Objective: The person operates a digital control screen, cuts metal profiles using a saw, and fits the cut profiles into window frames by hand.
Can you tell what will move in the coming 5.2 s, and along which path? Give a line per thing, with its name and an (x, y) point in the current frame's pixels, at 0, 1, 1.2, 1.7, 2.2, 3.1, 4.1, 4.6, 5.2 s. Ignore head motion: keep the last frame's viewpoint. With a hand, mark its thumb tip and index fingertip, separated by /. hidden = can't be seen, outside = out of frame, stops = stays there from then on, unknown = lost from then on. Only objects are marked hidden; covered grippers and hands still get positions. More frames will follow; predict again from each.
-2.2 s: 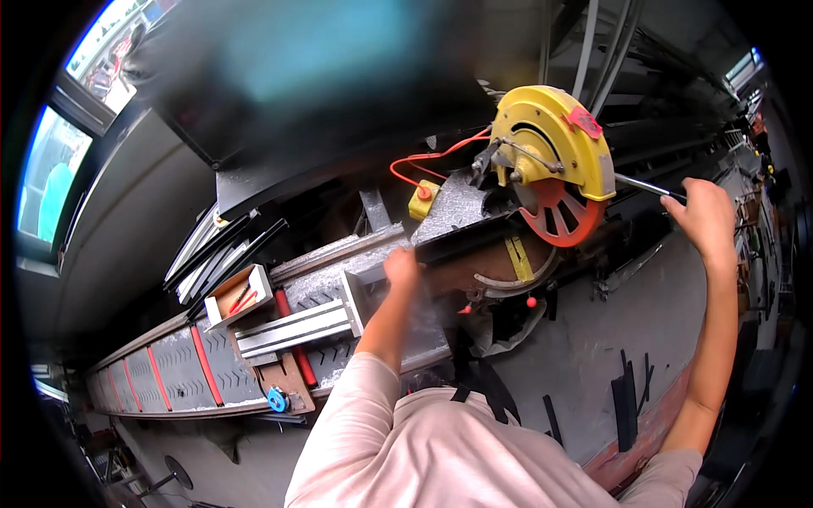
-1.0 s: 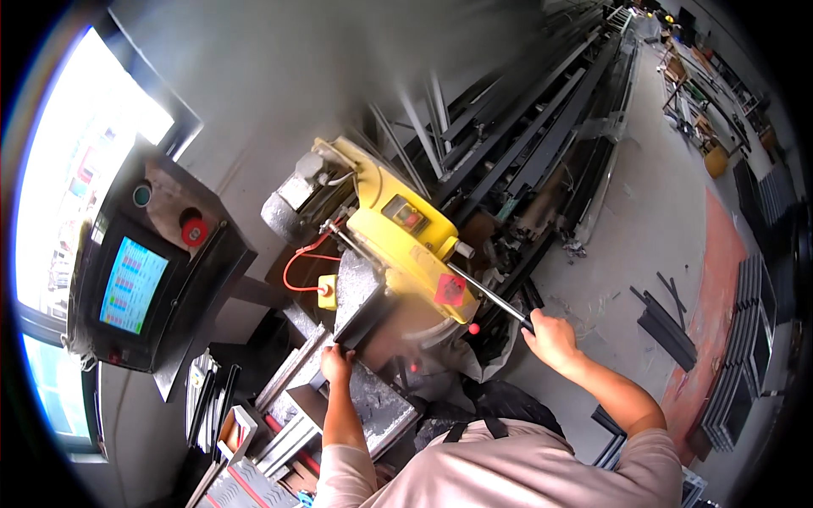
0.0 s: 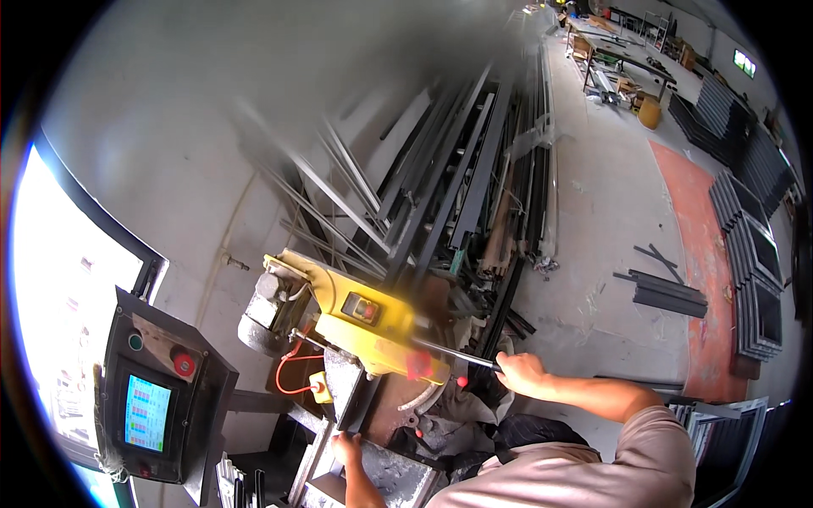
yellow miter saw head with lever handle: (372, 330) (370, 333) (339, 339) (344, 352) (456, 369) hidden hidden hidden hidden
dark grooved metal profile: (357, 406) (361, 406) (368, 393) (401, 398) (628, 315) (744, 286) (778, 285) hidden hidden
left hand: (359, 437)/(345, 435) (361, 437)/(346, 434) (362, 432)/(347, 431) (405, 452)/(391, 449) (607, 377)/(601, 367) (742, 289)/(740, 295) (775, 288)/(773, 289) (787, 340)/(785, 342) unknown
right hand: (500, 374)/(506, 366) (499, 375)/(507, 366) (465, 350)/(487, 337) (364, 286)/(378, 254) (632, 400)/(626, 396) (732, 314)/(726, 316) (772, 345)/(774, 342) unknown

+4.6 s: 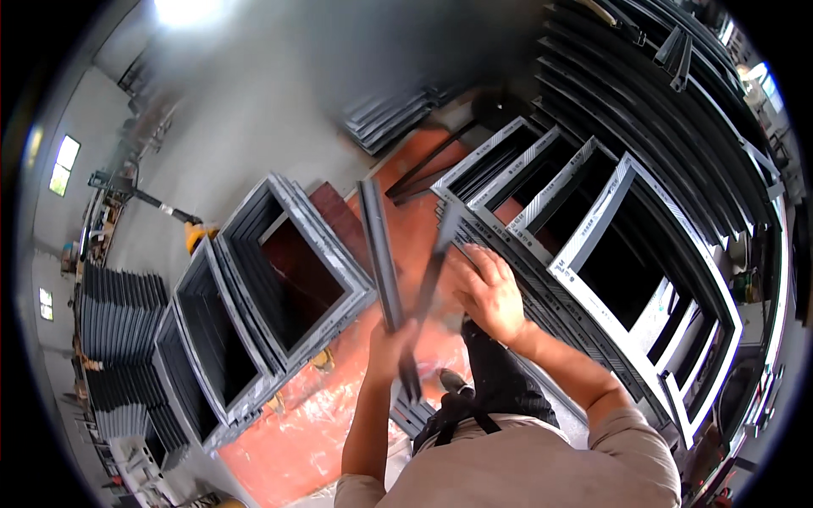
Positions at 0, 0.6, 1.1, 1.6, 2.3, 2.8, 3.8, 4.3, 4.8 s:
dark grooved metal profile: (387, 290) (427, 146) (451, 154) (463, 166) (461, 167) (460, 166) (460, 166) (459, 167) (406, 168)
slim dark gray metal strip: (433, 269) (453, 146) (497, 166) (496, 173) (496, 176) (496, 179) (487, 187) stops
left hand: (415, 323)/(412, 315) (443, 159)/(440, 162) (453, 169)/(449, 169) (461, 175)/(458, 175) (462, 175)/(460, 173) (464, 173)/(463, 174) (461, 174)/(460, 173) (462, 175)/(460, 175) (401, 162)/(392, 160)
right hand: (462, 297)/(458, 267) (452, 187)/(459, 190) (485, 175)/(481, 184) (486, 177)/(487, 184) (491, 177)/(489, 184) (489, 182)/(487, 188) (469, 196)/(474, 205) (471, 196)/(475, 206) (480, 201)/(477, 211)

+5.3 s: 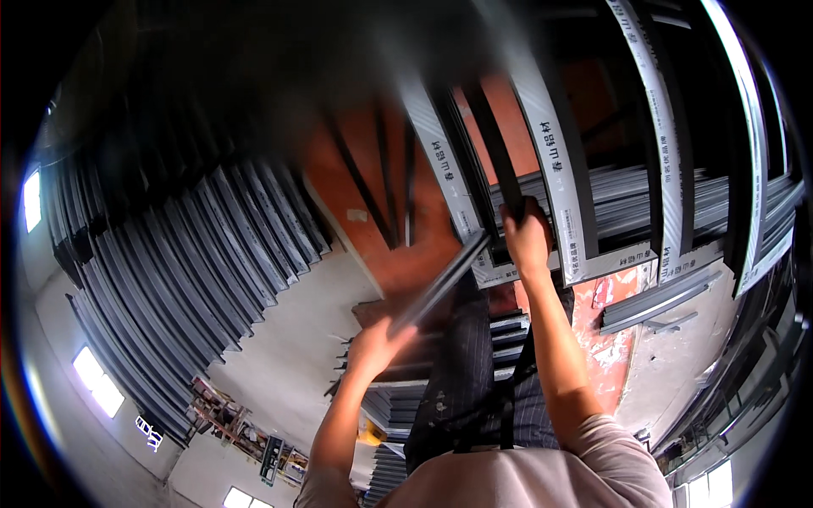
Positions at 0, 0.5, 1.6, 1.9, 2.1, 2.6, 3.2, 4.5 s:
dark grooved metal profile: (419, 305) (390, 299) (386, 304) (381, 304) (380, 303) (369, 288) (483, 266) (794, 304)
slim dark gray metal strip: (497, 155) (470, 150) (469, 167) (467, 165) (468, 164) (460, 157) (529, 311) (747, 332)
left hand: (412, 329)/(395, 331) (392, 321)/(398, 334) (396, 319)/(396, 339) (394, 317)/(395, 336) (394, 317)/(396, 336) (383, 314)/(386, 329) (513, 351)/(494, 321) unknown
right hand: (501, 210)/(518, 210) (486, 217)/(497, 228) (459, 193)/(460, 202) (459, 192)/(460, 201) (461, 193)/(461, 199) (454, 193)/(458, 199) (563, 359)/(562, 354) (731, 352)/(726, 349)

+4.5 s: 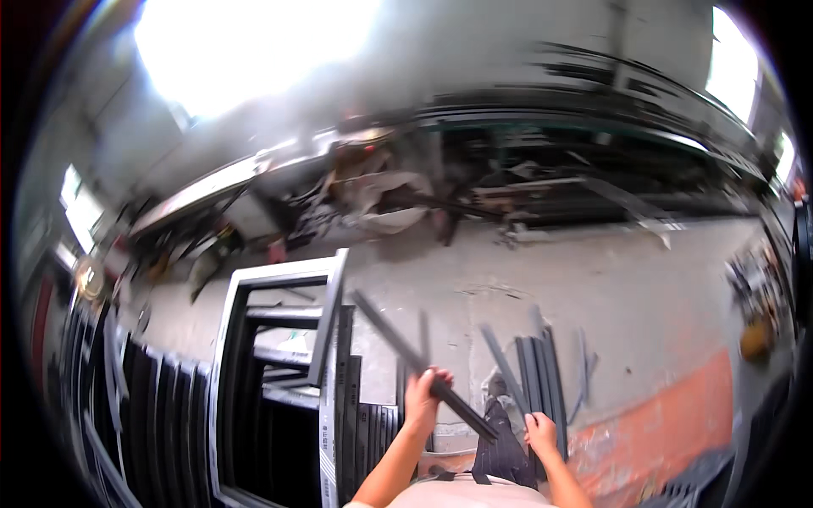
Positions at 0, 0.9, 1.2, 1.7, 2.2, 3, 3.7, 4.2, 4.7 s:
dark grooved metal profile: (420, 366) (355, 207) (333, 185) (304, 165) (278, 165) (263, 185) (271, 143) stops
slim dark gray metal strip: (511, 381) (396, 177) (407, 175) (351, 158) (345, 145) (328, 150) (342, 142) (347, 148) (348, 147)
left hand: (423, 374)/(428, 372) (354, 201)/(360, 202) (332, 177)/(338, 181) (298, 153)/(300, 159) (273, 153)/(274, 163) (264, 171)/(271, 178) (324, 147)/(322, 141) (329, 155)/(326, 150) (327, 152)/(324, 151)
right hand: (522, 419)/(521, 421) (424, 199)/(424, 193) (421, 190)/(423, 183) (370, 164)/(371, 160) (349, 154)/(355, 149) (339, 150)/(340, 144) (344, 145)/(343, 145) (339, 140)/(339, 136) unknown

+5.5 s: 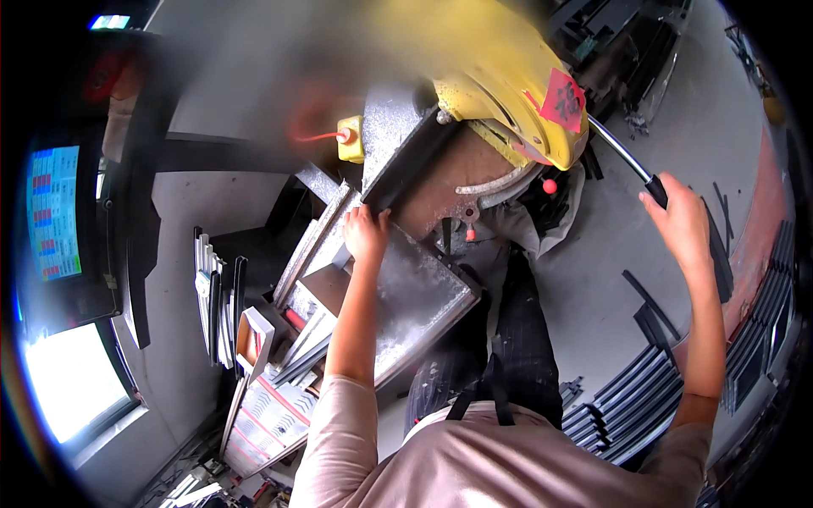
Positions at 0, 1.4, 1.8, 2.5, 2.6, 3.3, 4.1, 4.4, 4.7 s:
yellow miter saw head with lever handle: (502, 83) (522, 98) (521, 101) (516, 104) (516, 106) (519, 93) (514, 82) (448, 8) outside
slim dark gray metal strip: (406, 165) (401, 167) (401, 167) (400, 168) (399, 168) (403, 165) (408, 163) (421, 153) (422, 165)
left hand: (386, 212)/(370, 215) (383, 209)/(365, 216) (383, 210)/(365, 216) (380, 210)/(362, 215) (381, 210)/(363, 216) (382, 210)/(365, 217) (383, 212)/(366, 218) (387, 207)/(369, 210) (394, 227)/(375, 231)
right hand: (648, 193)/(665, 194) (645, 191)/(661, 193) (641, 192)/(657, 192) (629, 194)/(642, 194) (622, 195)/(636, 197) (649, 188)/(664, 188) (654, 182)/(670, 184) (691, 9)/(699, 20) unknown

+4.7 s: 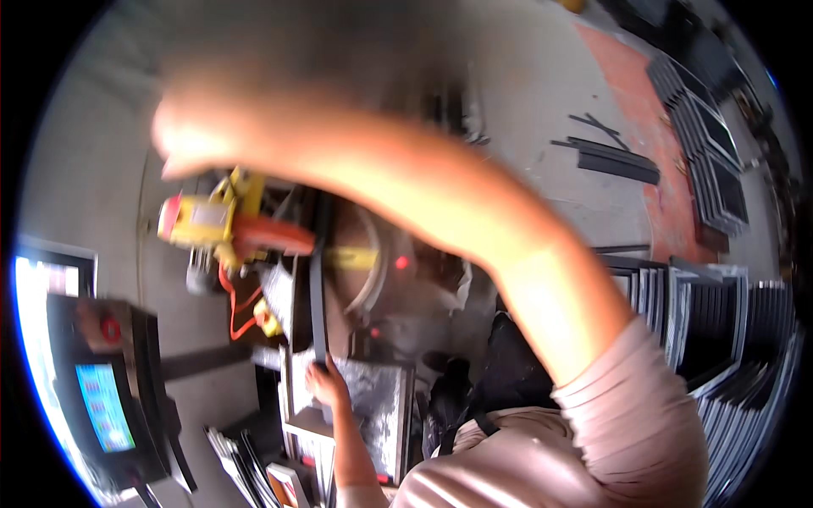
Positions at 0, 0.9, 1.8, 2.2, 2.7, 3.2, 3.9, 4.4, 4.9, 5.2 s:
slim dark gray metal strip: (319, 305) (616, 185) (699, 173) (728, 191) (742, 268) (734, 305) (721, 313) stops
left hand: (328, 357)/(319, 368) (592, 184)/(592, 169) (694, 160)/(695, 163) (727, 179)/(734, 183) (748, 239)/(749, 241) (747, 262)/(747, 264) (733, 302)/(732, 304) (731, 315)/(727, 316) (732, 315)/(728, 315) (726, 309)/(728, 314)
right hand: (182, 162)/(196, 149) (627, 198)/(634, 188) (704, 188)/(705, 192) (726, 199)/(724, 204) (740, 251)/(737, 245) (737, 286)/(735, 284) (727, 293)/(722, 295) stops

